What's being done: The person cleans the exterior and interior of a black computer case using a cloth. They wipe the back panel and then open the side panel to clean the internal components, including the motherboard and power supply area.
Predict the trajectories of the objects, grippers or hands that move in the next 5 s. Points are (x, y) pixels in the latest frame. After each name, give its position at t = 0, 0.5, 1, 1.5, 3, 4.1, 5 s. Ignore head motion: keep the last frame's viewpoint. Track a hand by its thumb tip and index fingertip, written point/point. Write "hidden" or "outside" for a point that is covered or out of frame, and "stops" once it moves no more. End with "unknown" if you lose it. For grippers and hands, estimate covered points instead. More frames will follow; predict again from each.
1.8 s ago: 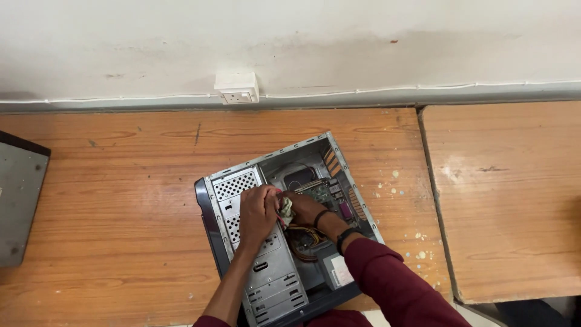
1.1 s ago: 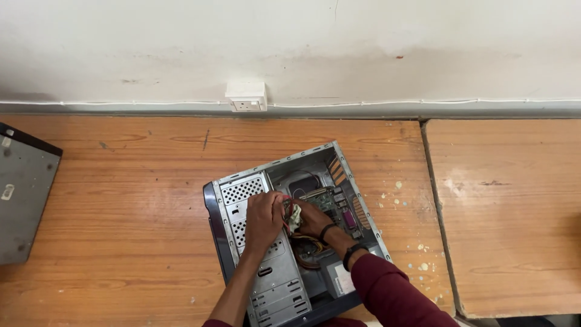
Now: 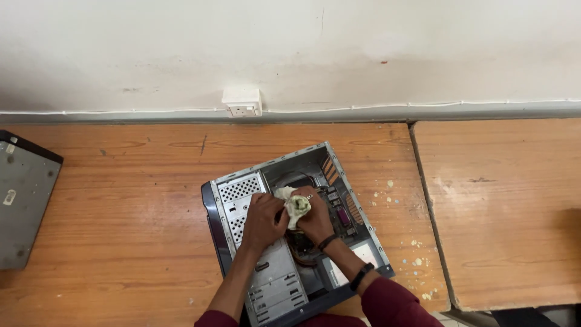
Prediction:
crumpled pale cloth: (295, 206) (292, 209) (294, 246) (264, 252) (271, 189) (278, 188) (302, 171)
left hand: (287, 210)/(286, 207) (283, 209)/(281, 207) (294, 227)/(289, 219) (266, 199)/(264, 188) (267, 204)/(261, 186) (276, 205)/(262, 179) (276, 176)/(267, 157)
right hand: (287, 210)/(291, 198) (285, 216)/(289, 201) (297, 271)/(292, 255) (253, 261)/(262, 241) (275, 189)/(272, 177) (276, 196)/(273, 181) (318, 168)/(311, 162)

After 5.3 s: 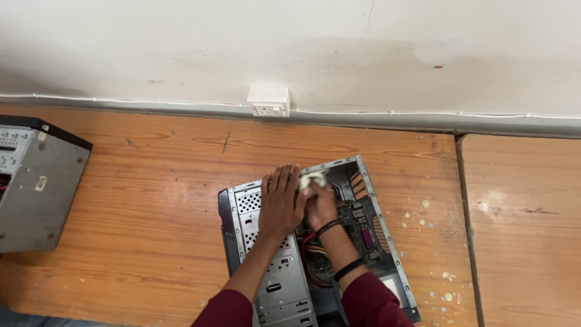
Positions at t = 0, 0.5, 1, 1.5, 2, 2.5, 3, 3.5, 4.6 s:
crumpled pale cloth: (312, 182) (305, 180) (307, 182) (309, 185) (322, 183) (322, 183) (342, 202) (346, 204) (308, 201)
thin cable with black connector: (327, 202) (327, 202) (327, 202) (327, 202) (327, 202) (327, 202) (323, 209) (319, 216) (325, 178)
left hand: (304, 189)/(295, 166) (304, 190)/(295, 166) (306, 189)/(296, 166) (305, 190)/(297, 168) (304, 189)/(296, 168) (305, 189)/(297, 167) (313, 203)/(318, 181) (319, 212)/(323, 202) (320, 179)/(318, 177)
right hand: (309, 182)/(309, 175) (306, 179)/(292, 174) (311, 192)/(318, 182) (306, 209)/(300, 197) (333, 195)/(333, 180) (334, 194)/(334, 180) (346, 214)/(354, 193) (352, 219)/(356, 199) (294, 214)/(303, 203)

